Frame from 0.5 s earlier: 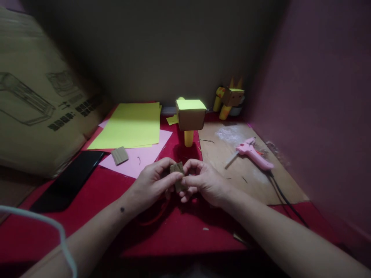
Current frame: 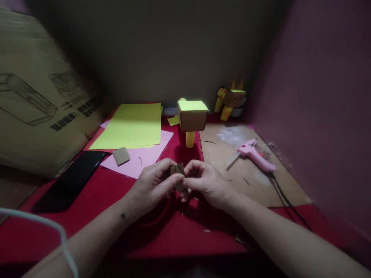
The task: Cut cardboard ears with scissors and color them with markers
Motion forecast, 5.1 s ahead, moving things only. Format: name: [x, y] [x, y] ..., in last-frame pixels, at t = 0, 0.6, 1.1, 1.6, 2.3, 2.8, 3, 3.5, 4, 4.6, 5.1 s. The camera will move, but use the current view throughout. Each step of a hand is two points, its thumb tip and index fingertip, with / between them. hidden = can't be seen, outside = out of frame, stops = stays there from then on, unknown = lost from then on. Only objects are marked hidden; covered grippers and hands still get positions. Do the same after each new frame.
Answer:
red and yellow scissors: [162, 207] [162, 207] [164, 193] [169, 191] [178, 187] [178, 188] [178, 190] [177, 191] [179, 190] [175, 190] [174, 187]
brown cardboard ear piece: [179, 176] [182, 174] [189, 167] [196, 159] [197, 158] [196, 159] [196, 160] [195, 161] [195, 162] [191, 166] [189, 170]
left hand: [184, 175]/[179, 180] [181, 171]/[179, 170] [152, 200]/[152, 204] unknown
right hand: [178, 183]/[187, 176] [180, 182]/[190, 178] [186, 173]/[197, 169] [193, 166]/[201, 161] [195, 165]/[200, 159] [193, 167]/[198, 160] [193, 167]/[197, 161] [193, 168]/[199, 162] [192, 170]/[200, 167] [189, 174]/[197, 171] [187, 177]/[196, 173]

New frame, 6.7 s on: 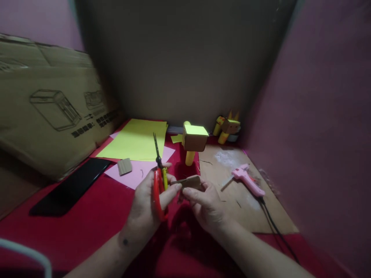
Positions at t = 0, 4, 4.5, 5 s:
red and yellow scissors: [161, 171] hidden hidden [159, 186]
brown cardboard ear piece: [190, 183] [194, 181] [196, 179] [196, 178]
right hand: [183, 193]/[184, 184] [189, 189]/[187, 185] [192, 187]/[190, 182] [193, 184]/[193, 181]

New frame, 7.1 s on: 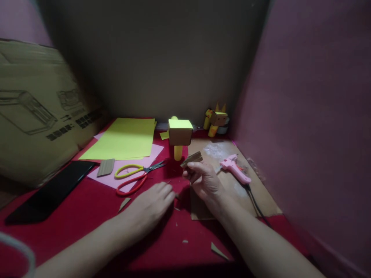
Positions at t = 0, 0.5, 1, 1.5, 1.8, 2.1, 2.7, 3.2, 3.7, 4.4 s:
brown cardboard ear piece: [192, 160] [172, 187] outside [163, 175] [164, 174] [163, 175] [169, 163] [169, 166] [167, 177] [178, 167]
right hand: [189, 165]/[189, 165] [171, 197]/[169, 191] outside [153, 185]/[153, 181] [154, 182]/[155, 178] [156, 180]/[157, 177] [166, 172]/[167, 172] [166, 173]/[166, 175] [164, 176]/[167, 176] [176, 167]/[178, 172]

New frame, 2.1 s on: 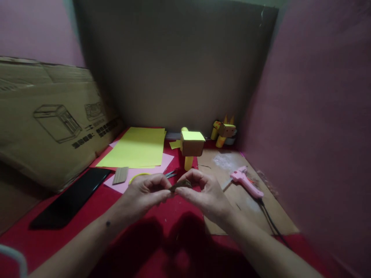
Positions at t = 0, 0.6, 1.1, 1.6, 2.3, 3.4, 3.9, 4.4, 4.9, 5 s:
brown cardboard ear piece: [181, 185] [187, 174] [186, 176] [184, 187] [193, 177] [215, 121] [198, 122] stops
brown cardboard ear piece: hidden hidden hidden [180, 176] [180, 178] [177, 124] [184, 122] [187, 124] [184, 125] [183, 124]
left hand: [171, 192]/[169, 195] [185, 175]/[185, 175] [187, 178]/[189, 181] [185, 179]/[183, 184] [183, 179]/[178, 187] [182, 127]/[176, 131] [189, 123]/[183, 125] [189, 126]/[185, 127] [187, 125]/[181, 127] [186, 125]/[182, 127]
right hand: [176, 190]/[177, 187] [184, 183]/[184, 182] [184, 183]/[183, 186] [181, 186]/[183, 186] [191, 178]/[192, 182] [211, 121]/[214, 125] [197, 123]/[200, 126] [198, 126]/[199, 129] stops

